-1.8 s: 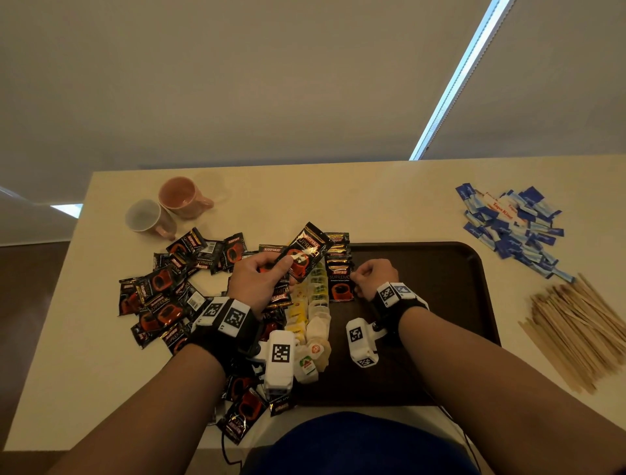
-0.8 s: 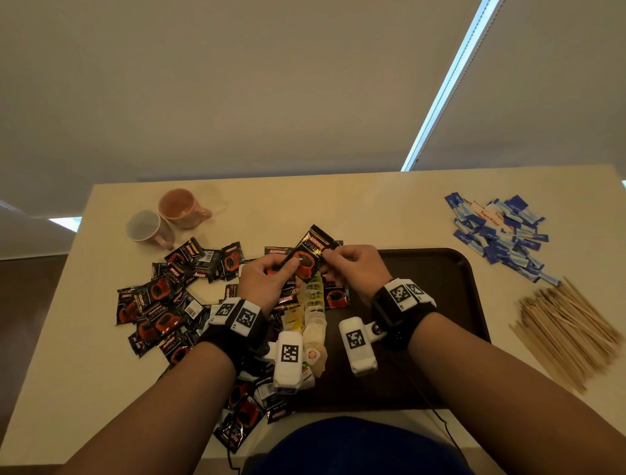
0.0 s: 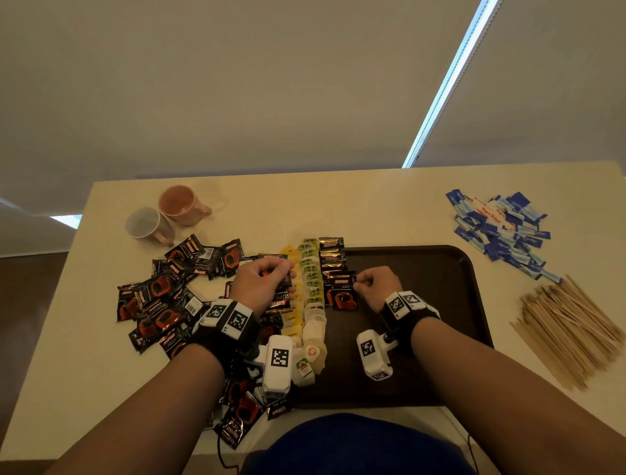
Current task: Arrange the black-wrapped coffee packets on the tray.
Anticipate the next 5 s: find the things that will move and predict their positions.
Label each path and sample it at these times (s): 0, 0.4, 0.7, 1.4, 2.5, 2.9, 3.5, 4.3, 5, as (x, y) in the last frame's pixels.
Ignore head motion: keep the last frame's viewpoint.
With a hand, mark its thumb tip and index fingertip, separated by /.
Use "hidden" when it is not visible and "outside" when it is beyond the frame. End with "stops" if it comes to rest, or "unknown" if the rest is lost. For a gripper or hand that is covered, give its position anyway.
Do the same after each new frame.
black coffee packet: hidden hidden hidden hidden (354, 274) (342, 303) stops
left hand: (287, 263)/(293, 269) (283, 263)/(288, 268) (282, 264)/(289, 268) (274, 277)/(293, 266) (295, 288)/(300, 274) (290, 296)/(303, 269) (281, 285)/(289, 265) stops
right hand: (355, 284)/(353, 281) (348, 284)/(349, 284) (345, 282)/(348, 286) (355, 270)/(355, 276) (364, 269)/(365, 266) (350, 293)/(351, 289) (348, 293)/(352, 293) (346, 289)/(348, 288) (349, 294)/(351, 294)

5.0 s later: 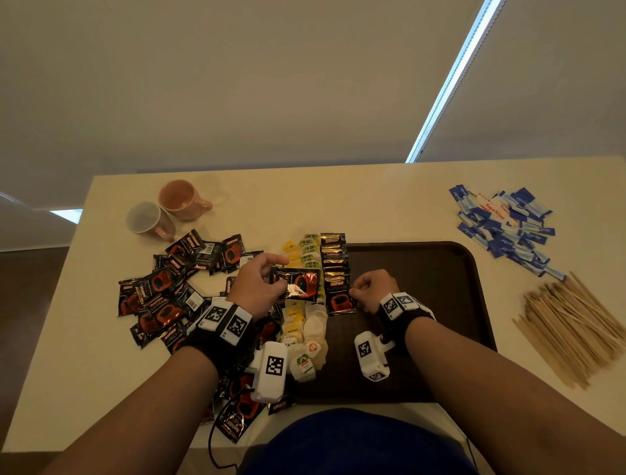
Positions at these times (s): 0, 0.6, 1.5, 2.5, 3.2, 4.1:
black coffee packet: (296, 284) (299, 285) (317, 293) (341, 305) (337, 313) (337, 313)
left hand: (286, 278)/(291, 262) (286, 280)/(292, 264) (307, 280)/(303, 267) (288, 288)/(291, 284) (239, 320)/(240, 313) (268, 319)/(229, 309)
right hand: (351, 290)/(352, 291) (350, 290)/(352, 292) (327, 281)/(328, 280) (350, 293)/(353, 295) (331, 282)/(337, 295) (290, 315)/(294, 323)

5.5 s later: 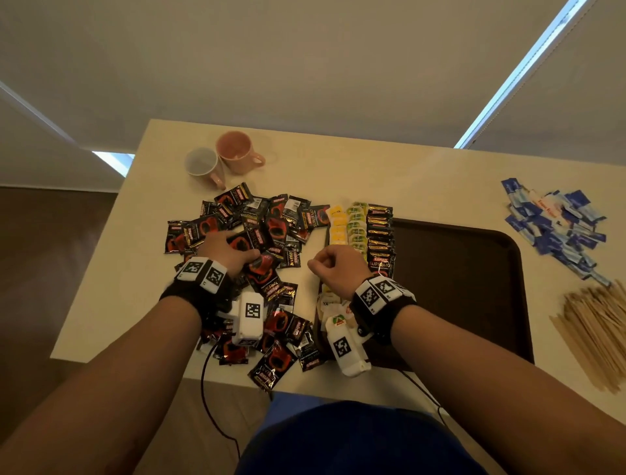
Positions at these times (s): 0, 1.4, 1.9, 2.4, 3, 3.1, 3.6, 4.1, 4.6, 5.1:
bunch of black coffee packets: (252, 253) (333, 233) (357, 237) (344, 239) (343, 236) (344, 236) (341, 238) (338, 237) (343, 236) (355, 249)
black coffee packet: hidden (357, 197) (391, 203) (419, 206) (405, 253) (403, 259) (387, 286) (383, 279) stops
black coffee packet: hidden (323, 203) (354, 206) (343, 210) (338, 204) (341, 204) (337, 205) (333, 204) (338, 203) (363, 214)
left hand: (260, 249)/(245, 240) (345, 226)/(335, 215) (371, 231)/(362, 220) (358, 234)/(348, 223) (353, 227)/(343, 218) (355, 227)/(345, 219) (351, 229)/(339, 218) (348, 227)/(336, 219) (356, 226)/(341, 217) (371, 246)/(365, 231)
right hand: (308, 260)/(314, 265) (353, 225)/(354, 213) (383, 212)/(386, 224) (410, 206)/(407, 202) (412, 265)/(409, 256) (410, 265)/(408, 256) (390, 279)/(396, 268) (383, 271)/(396, 262) (392, 240)/(399, 246) (370, 213)/(369, 217)

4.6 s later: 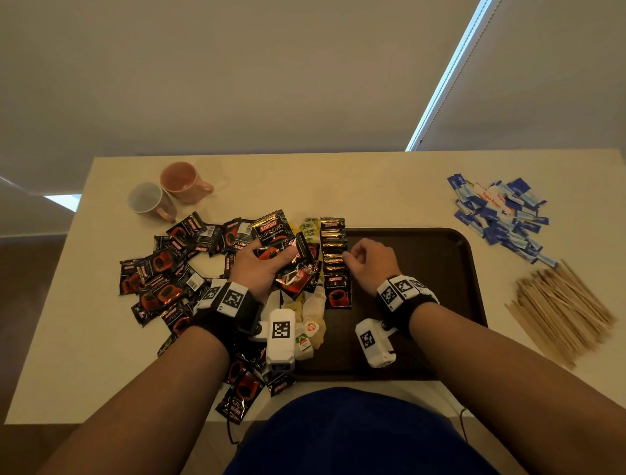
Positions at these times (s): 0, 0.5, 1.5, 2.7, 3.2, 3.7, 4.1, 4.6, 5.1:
bunch of black coffee packets: (288, 259) (300, 271) (300, 278) (291, 270) (293, 271) (298, 286) (284, 295) (275, 307) (278, 309)
black coffee packet: (272, 230) (296, 238) (328, 222) (338, 302) (338, 301) (337, 305) (337, 305) hidden hidden
black coffee packet: hidden hidden hidden (304, 249) (307, 250) (317, 267) (356, 290) (343, 312) (339, 311)
left hand: (297, 249)/(286, 239) (314, 266)/(308, 251) (305, 265)/(296, 254) (298, 258)/(284, 251) (295, 263)/(288, 253) (308, 275)/(297, 261) (292, 279)/(281, 270) (285, 290)/(275, 281) (287, 292)/(277, 282)
right hand: (343, 253)/(350, 257) (309, 233)/(310, 236) (343, 222)/(345, 224) (348, 291)/(351, 292) (348, 287)/(354, 292) (323, 253)/(321, 262) (360, 285)/(362, 276) (349, 306)/(353, 298) (346, 309)/(353, 304)

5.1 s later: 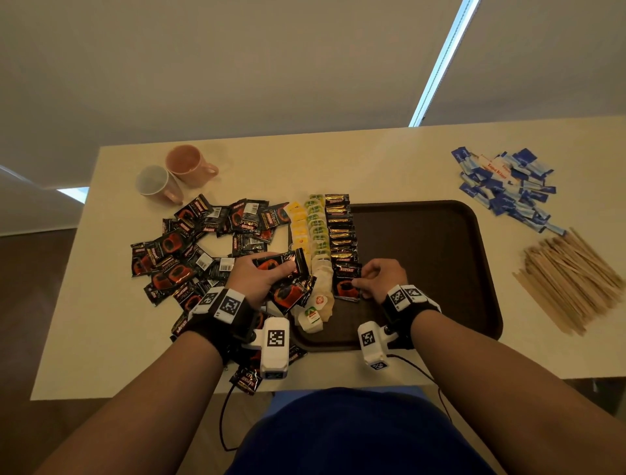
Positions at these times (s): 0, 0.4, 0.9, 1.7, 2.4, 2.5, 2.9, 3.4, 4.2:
bunch of black coffee packets: (287, 279) (286, 280) (300, 276) (298, 276) (295, 276) (295, 276) (300, 271) (306, 258) hidden
black coffee packet: hidden hidden (293, 258) (354, 279) (345, 292) (345, 291) (345, 290) (345, 294) hidden
black coffee packet: hidden hidden hidden hidden hidden hidden hidden (316, 263) (349, 295)
left hand: (295, 262)/(285, 254) (295, 263)/(282, 255) (308, 257)/(303, 254) (294, 273)/(300, 255) (291, 274)/(296, 257) (292, 273)/(297, 255) (297, 268)/(299, 249) (304, 262)/(301, 246) (289, 276)/(293, 259)
right hand: (354, 282)/(360, 276) (348, 281)/(359, 277) (313, 249)/(316, 250) (365, 270)/(355, 255) (351, 277)/(354, 267) (351, 277)/(356, 267) (352, 267)/(359, 260) (321, 256)/(324, 252) (361, 298)/(362, 296)

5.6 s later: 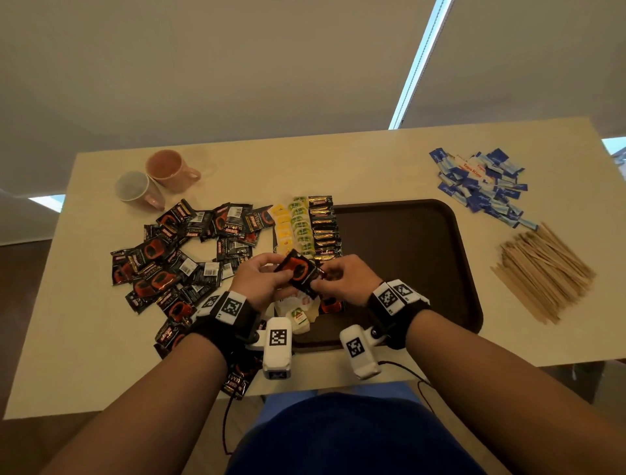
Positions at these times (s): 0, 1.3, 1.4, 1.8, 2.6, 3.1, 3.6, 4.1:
black coffee packet: (300, 272) (339, 306) (336, 308) (334, 306) hidden hidden hidden hidden
black coffee packet: hidden hidden hidden hidden hidden (247, 302) (268, 255) (336, 279)
black coffee packet with barcode: hidden hidden hidden hidden hidden hidden (267, 284) (283, 280)
left hand: (291, 275)/(290, 262) (277, 267)/(283, 263) (272, 271)/(278, 267) (254, 284)/(261, 281) (245, 332)/(243, 284) (238, 302)/(236, 278) (265, 275)/(261, 256) (282, 281)/(278, 261)
right hand: (312, 282)/(312, 280) (348, 303)/(348, 303) (346, 305)/(347, 306) (342, 301)/(347, 303) (301, 294)/(316, 308) (277, 303)/(288, 314) (277, 269)/(279, 270) (349, 277)/(348, 276)

